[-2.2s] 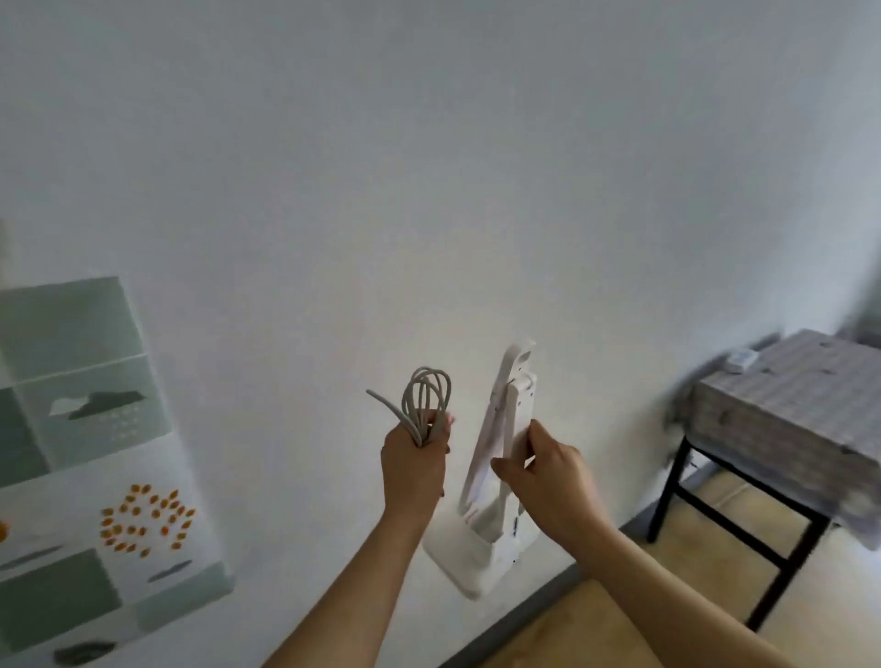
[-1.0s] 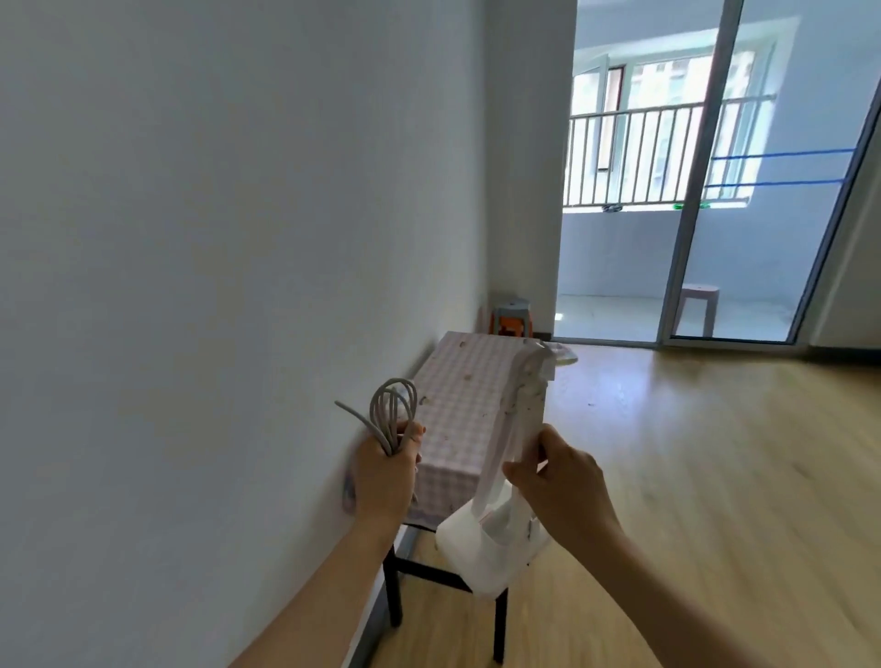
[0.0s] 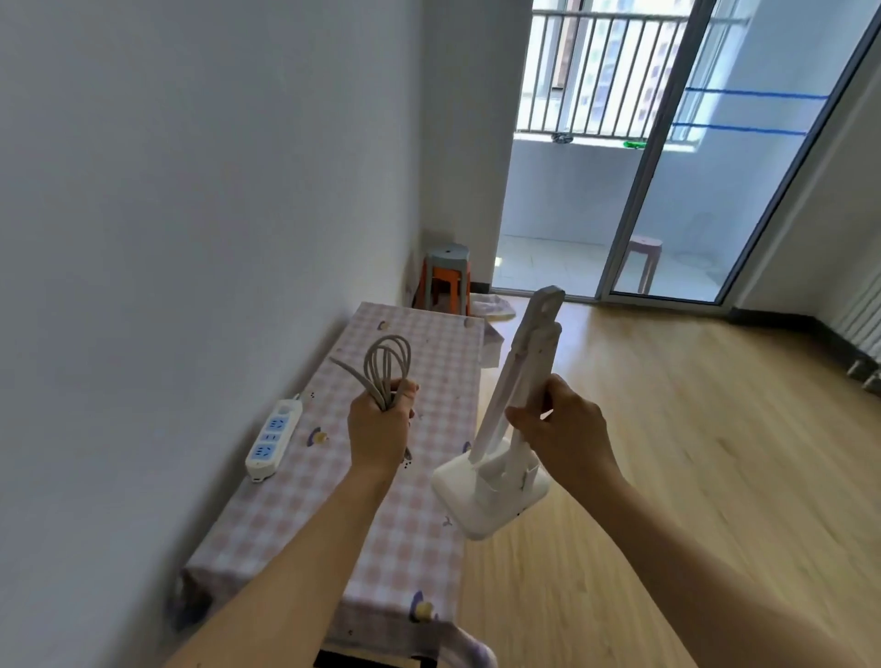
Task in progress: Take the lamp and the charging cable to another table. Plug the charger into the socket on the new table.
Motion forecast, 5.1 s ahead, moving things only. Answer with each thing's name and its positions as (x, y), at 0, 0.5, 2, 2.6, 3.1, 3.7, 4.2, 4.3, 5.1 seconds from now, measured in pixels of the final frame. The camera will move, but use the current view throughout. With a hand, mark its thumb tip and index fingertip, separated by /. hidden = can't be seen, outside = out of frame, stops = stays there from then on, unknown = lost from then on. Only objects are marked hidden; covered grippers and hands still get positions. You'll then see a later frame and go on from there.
white folding desk lamp: (507, 434) (492, 374) (379, 295) (361, 299) stops
charging cable with white plug adapter: (385, 375) (403, 343) (328, 311) (322, 309) (323, 324) (354, 364) (364, 369) (364, 372) (368, 376)
left hand: (408, 382)/(418, 390) (429, 342)/(433, 352) (344, 303)/(349, 305) (337, 301)/(340, 301) (339, 317)/(345, 318) (353, 366)/(349, 368) (382, 369)/(338, 366) (371, 379)/(334, 370) (349, 383)/(333, 386)
right hand: (511, 406)/(524, 402) (493, 344)/(505, 343) (379, 273)/(383, 276) (361, 277)/(366, 285) (378, 287)/(380, 294) (355, 320)/(349, 329) (354, 330)/(351, 338) (352, 330)/(347, 335) (351, 347)/(347, 352)

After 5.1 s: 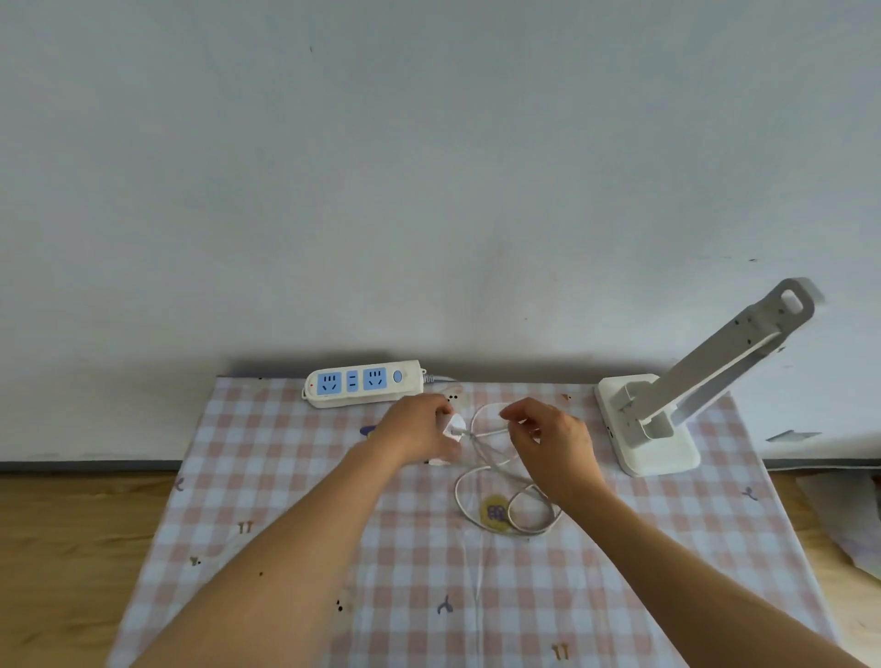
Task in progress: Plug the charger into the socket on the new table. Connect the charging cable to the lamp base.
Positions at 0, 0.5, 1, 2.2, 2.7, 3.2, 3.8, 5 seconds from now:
charging cable with white plug adapter: (496, 471) (506, 470) (495, 469) (480, 461) (477, 463) (475, 462) (493, 468) (454, 466)
left hand: (458, 445)/(452, 420) (408, 366)/(415, 371) (307, 311)/(321, 330) (354, 347)/(348, 356) (355, 349)/(342, 359) (357, 355)/(341, 363) (379, 390)/(369, 399) (380, 437)/(381, 428)
right hand: (515, 423)/(503, 420) (480, 375)/(480, 376) (476, 365)/(468, 378) (436, 365)/(432, 381) (437, 364)/(433, 378) (427, 372)/(437, 383) (532, 406)/(522, 408) (510, 446)/(500, 446)

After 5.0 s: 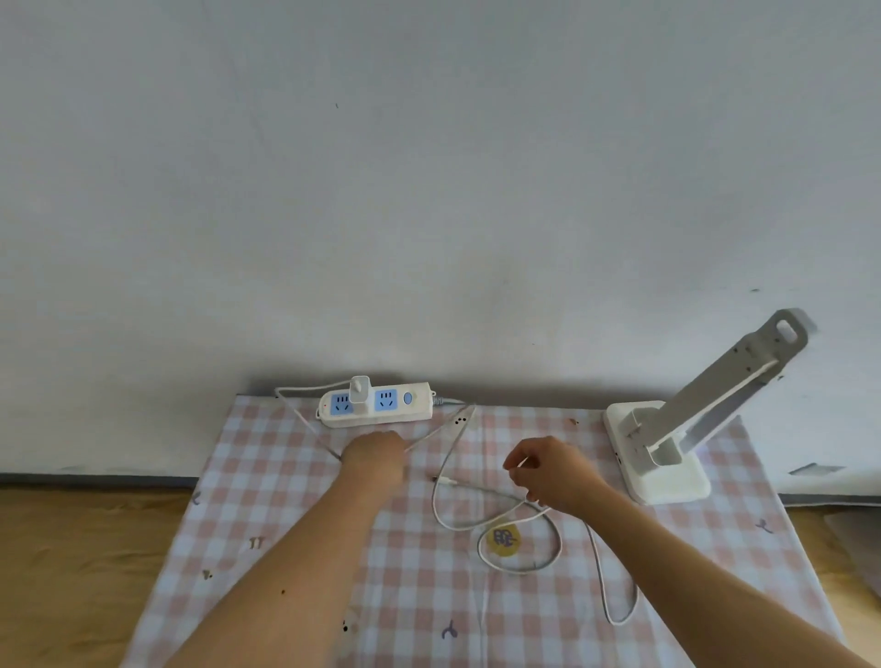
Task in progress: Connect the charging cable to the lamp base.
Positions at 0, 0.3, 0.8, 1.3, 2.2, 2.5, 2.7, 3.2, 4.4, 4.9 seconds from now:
charging cable with white plug adapter: (461, 489) (471, 467) (487, 432) (443, 452) (455, 375) (456, 365) (452, 363) (443, 405) (465, 400) (449, 465)
left hand: (390, 457)/(391, 449) (442, 419)/(454, 423) (495, 392)/(482, 407) (431, 352)/(437, 378) (450, 327)/(469, 326) (447, 345)/(423, 387) (436, 348)/(391, 379) (437, 380)/(427, 411) (326, 400)/(344, 390) (344, 474)/(378, 430)
right hand: (517, 470)/(506, 469) (483, 447)/(483, 445) (525, 343)/(520, 345) (482, 503)/(488, 485) (477, 369)/(464, 379) (535, 360)/(528, 361) (572, 361)/(564, 360) (539, 379)/(518, 323) (526, 387)/(542, 404) (492, 429)/(508, 430)

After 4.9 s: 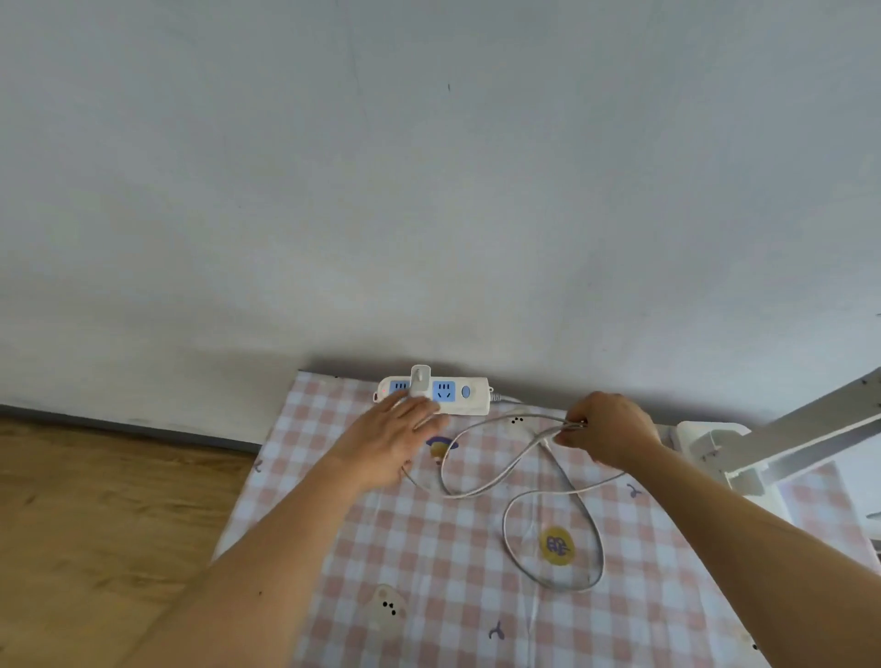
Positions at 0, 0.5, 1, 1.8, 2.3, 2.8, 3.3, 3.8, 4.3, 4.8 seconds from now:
charging cable with white plug adapter: (507, 466) (502, 447) (485, 437) (495, 452) (510, 462) (498, 474) (455, 458) (446, 457) (463, 463) (446, 448)
left hand: (400, 461)/(437, 421) (489, 485)/(480, 403) (487, 439)/(482, 435) (450, 441)/(448, 404) (464, 437)/(459, 421) (467, 479)/(484, 468) (416, 463)/(428, 428) (401, 437)/(413, 420) (437, 450)/(442, 431) (558, 451)/(558, 467)
right hand: (555, 434)/(573, 437) (516, 435)/(535, 448) (488, 411)/(492, 421) (555, 505)/(569, 497) (608, 517)/(601, 521) (601, 500)/(600, 504) (545, 461)/(542, 432) (523, 460)/(511, 437) (538, 436)/(527, 443) (587, 431)/(587, 443)

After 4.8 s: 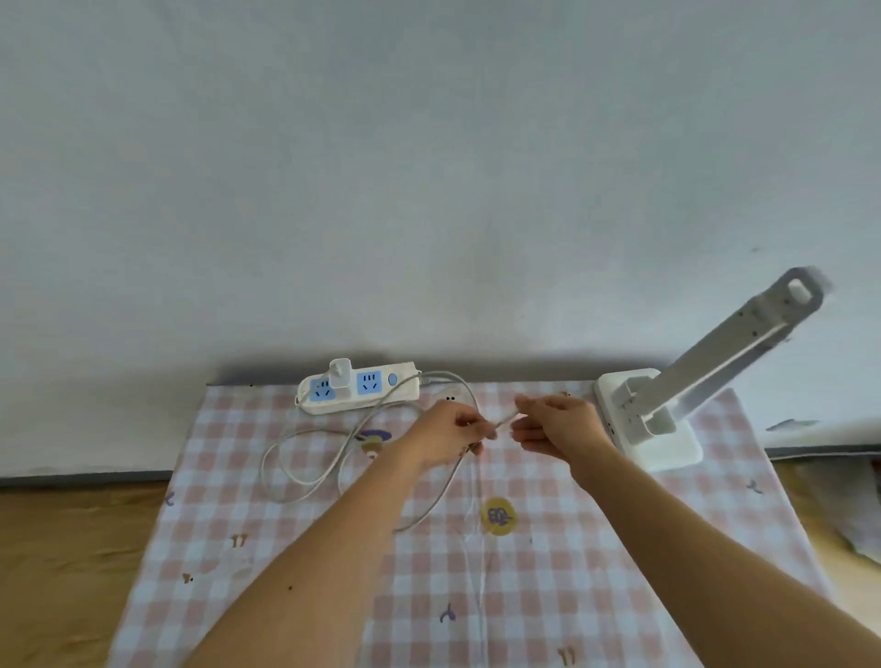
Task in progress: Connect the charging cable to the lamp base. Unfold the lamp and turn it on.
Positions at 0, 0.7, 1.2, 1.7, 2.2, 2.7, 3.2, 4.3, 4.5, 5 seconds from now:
white folding desk lamp: (679, 379) (682, 381) (677, 379) (675, 349) (679, 349) (665, 345) (667, 365) (623, 393) stops
charging cable with white plug adapter: (379, 441) (372, 440) (377, 437) (378, 437) (379, 437) (380, 438) (380, 437) (374, 439) (374, 439) (418, 450)
left hand: (492, 425)/(494, 440) (542, 417)/(543, 422) (545, 410)/(547, 417) (551, 402)/(557, 420) (558, 405)/(560, 425) (560, 405)/(558, 431) (557, 416)/(553, 438) (574, 451)/(579, 392) (565, 446)/(567, 392) (415, 428)/(397, 394)
right hand: (517, 400)/(519, 412) (641, 447)/(660, 426) (637, 419)/(662, 408) (608, 397)/(619, 403) (607, 395)/(620, 400) (606, 399)/(617, 396) (605, 415)/(617, 416) (592, 431)/(607, 416) (596, 432)/(612, 423) (487, 455)/(483, 421)

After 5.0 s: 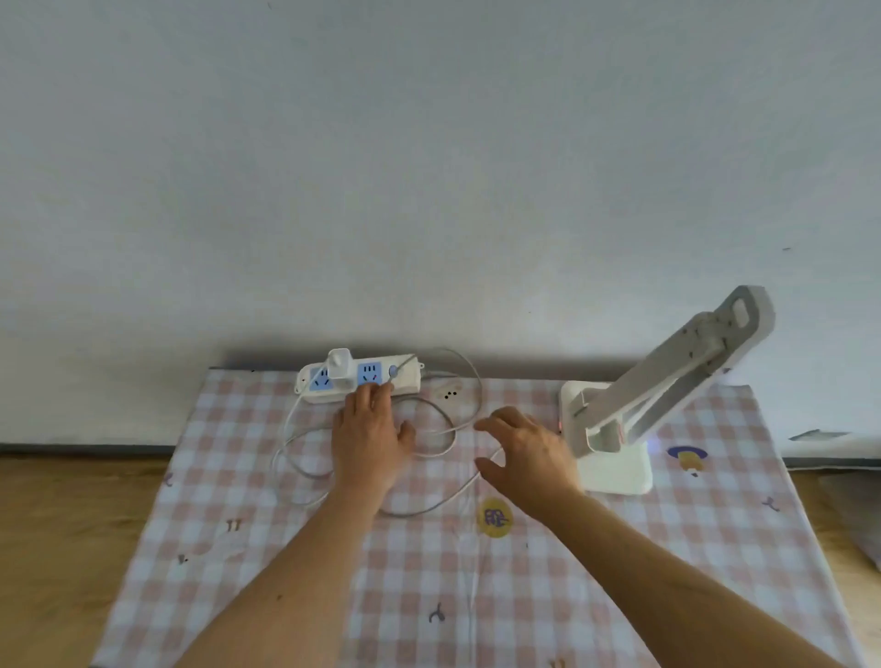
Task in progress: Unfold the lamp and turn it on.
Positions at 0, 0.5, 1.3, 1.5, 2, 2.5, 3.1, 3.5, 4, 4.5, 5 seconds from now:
white folding desk lamp: (637, 397) (637, 397) (637, 397) (637, 397) (637, 397) (637, 397) (615, 396) (611, 395) (613, 394) (615, 386) (627, 386)
charging cable with white plug adapter: (406, 448) (379, 458) (371, 430) (374, 433) (354, 442) stops
left hand: (405, 425)/(388, 389) (377, 444)/(381, 423) (355, 418)/(353, 410) (371, 418)/(366, 413) (461, 399)/(463, 384) (597, 424)/(605, 363) (621, 403)/(617, 380) (617, 406)/(615, 385) (619, 406)/(613, 382) (621, 407)/(609, 388) (624, 406)/(606, 391)
right hand: (476, 455)/(474, 420) (434, 433)/(432, 362) (433, 426)/(430, 407) (413, 423)/(423, 389) (497, 396)/(494, 400) (643, 429)/(657, 458) (648, 411)/(647, 361) (639, 409)/(641, 375) (665, 406)/(664, 376) (738, 382)/(721, 347) (741, 407)/(746, 366)

